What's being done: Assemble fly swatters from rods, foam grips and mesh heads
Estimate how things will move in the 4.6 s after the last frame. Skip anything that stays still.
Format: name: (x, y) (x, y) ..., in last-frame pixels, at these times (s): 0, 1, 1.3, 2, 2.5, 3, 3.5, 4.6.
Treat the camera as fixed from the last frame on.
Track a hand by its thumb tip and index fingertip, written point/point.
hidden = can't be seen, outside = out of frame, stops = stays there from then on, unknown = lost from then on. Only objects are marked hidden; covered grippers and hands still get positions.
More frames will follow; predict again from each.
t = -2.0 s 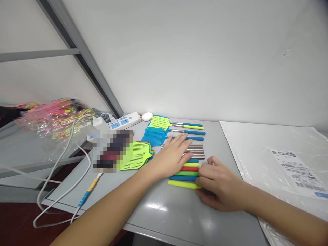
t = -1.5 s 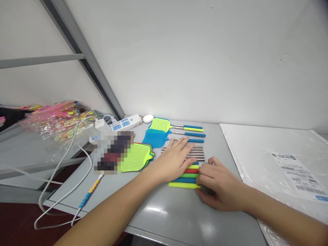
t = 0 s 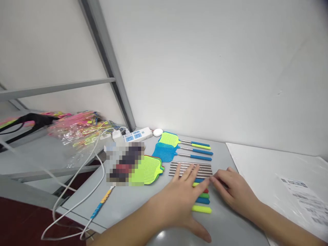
blue mesh swatter head: (165, 152) (176, 133) (211, 138) (216, 152) (214, 158) (220, 152) (218, 154) outside
blue foam grip: (201, 158) hidden hidden (286, 188) (281, 186) (284, 188) (286, 190) hidden
steel telescopic rod: (183, 155) (191, 145) (229, 151) (238, 162) (237, 167) (243, 166) (245, 169) hidden
left hand: (213, 245)/(212, 178) (216, 229)/(214, 193) (222, 231)/(214, 187) (219, 221)/(211, 175) (215, 215)/(210, 174) (215, 216)/(210, 173) (216, 211)/(212, 173) outside
right hand: (213, 179)/(218, 187) (191, 145)/(193, 146) (227, 155)/(227, 151) (240, 170)/(235, 163) (238, 171)/(231, 167) (240, 169)/(237, 165) (242, 170)/(238, 167) unknown

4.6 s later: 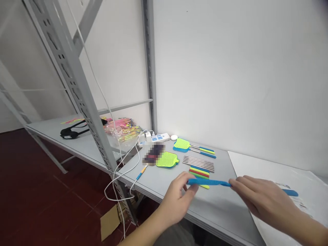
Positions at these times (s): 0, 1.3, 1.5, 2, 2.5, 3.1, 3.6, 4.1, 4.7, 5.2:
blue mesh swatter head: (206, 182) (169, 161) (170, 162) (170, 159) stops
blue foam grip: hidden (195, 150) (198, 151) (210, 171) (233, 208) (224, 238) (225, 197) (231, 189) (225, 191) (223, 177)
steel telescopic rod: hidden (176, 166) (179, 168) (210, 164) (261, 201) hidden hidden hidden (232, 194) (231, 194)
left hand: (198, 180)/(201, 184) (160, 167)/(162, 166) (166, 170)/(168, 159) (169, 166)/(169, 159) (234, 215)/(235, 222) (222, 243)/(228, 237) (227, 198)/(230, 202) (239, 192)/(223, 188) (226, 191)/(217, 198) (212, 174)/(213, 176)

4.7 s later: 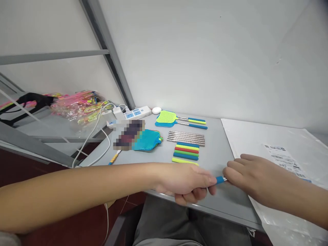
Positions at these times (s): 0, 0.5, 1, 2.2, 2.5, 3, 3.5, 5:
blue foam grip: (217, 180) (214, 159) (200, 179) (181, 164) (180, 164) (183, 165) (185, 165) (186, 164)
steel telescopic rod: (225, 179) (224, 177) (224, 175) (226, 146) (225, 148) (224, 149) stops
left hand: (221, 186)/(207, 196) (200, 157)/(202, 158) (207, 172)/(195, 183) (176, 166)/(178, 159) (176, 165)/(170, 154) (177, 165)/(173, 158) (176, 164)/(176, 159) (177, 164)/(172, 159)
right hand: (233, 177)/(239, 188) (216, 162)/(225, 172) (244, 165)/(247, 171) (232, 149)/(229, 149) (231, 149)/(228, 149) (230, 151)/(227, 150) stops

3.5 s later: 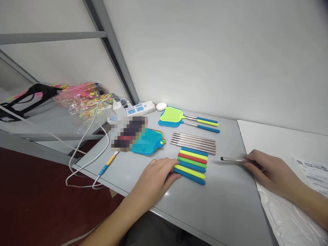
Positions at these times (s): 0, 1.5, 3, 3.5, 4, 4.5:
steel telescopic rod: (237, 160) (236, 159) (216, 140) (245, 130) (212, 123) (199, 123)
left hand: (179, 175)/(179, 168) (180, 175)/(175, 168) (178, 178)/(172, 172) stops
right hand: (247, 164)/(243, 163) (245, 164)/(242, 163) (234, 151)/(226, 142) (251, 119)/(247, 120) (211, 128)/(206, 114) (204, 127)/(201, 118)

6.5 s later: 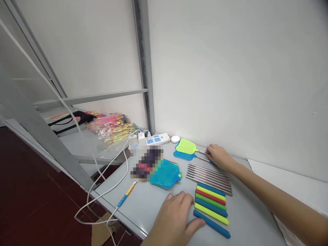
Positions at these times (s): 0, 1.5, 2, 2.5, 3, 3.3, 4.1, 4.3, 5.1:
yellow-green mesh swatter head: (186, 147) (215, 244) outside (170, 205) (179, 202) (166, 172) (167, 169) stops
yellow-green foam grip: hidden hidden outside outside (235, 184) (207, 164) (260, 223) outside (248, 224)
steel telescopic rod: (202, 152) hidden hidden (237, 213) (195, 234) (175, 185) hidden hidden (325, 240)
right hand: (207, 154)/(207, 155) outside outside (260, 226)/(239, 208) (198, 215)/(181, 202) (182, 174)/(170, 172) unknown

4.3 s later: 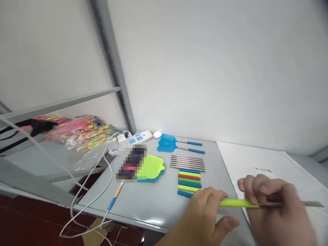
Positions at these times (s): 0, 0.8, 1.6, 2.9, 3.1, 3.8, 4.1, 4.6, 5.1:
blue foam grip: (187, 194) (187, 194) (187, 194) (187, 194) (188, 194) (192, 193) (194, 193) stops
yellow-green foam grip: (237, 203) (221, 189) (212, 194) (172, 191) (207, 198) (193, 199) (195, 197) stops
steel telescopic rod: hidden (247, 185) hidden (285, 147) (249, 183) (232, 177) (228, 179) (231, 182) (248, 179)
left hand: (230, 217)/(226, 200) (215, 192)/(218, 189) (212, 199)/(207, 198) (184, 174)/(177, 196) (212, 195)/(210, 198) (184, 199)/(188, 197) (188, 197)/(190, 191) (190, 196)/(190, 179) (190, 196)/(187, 174)

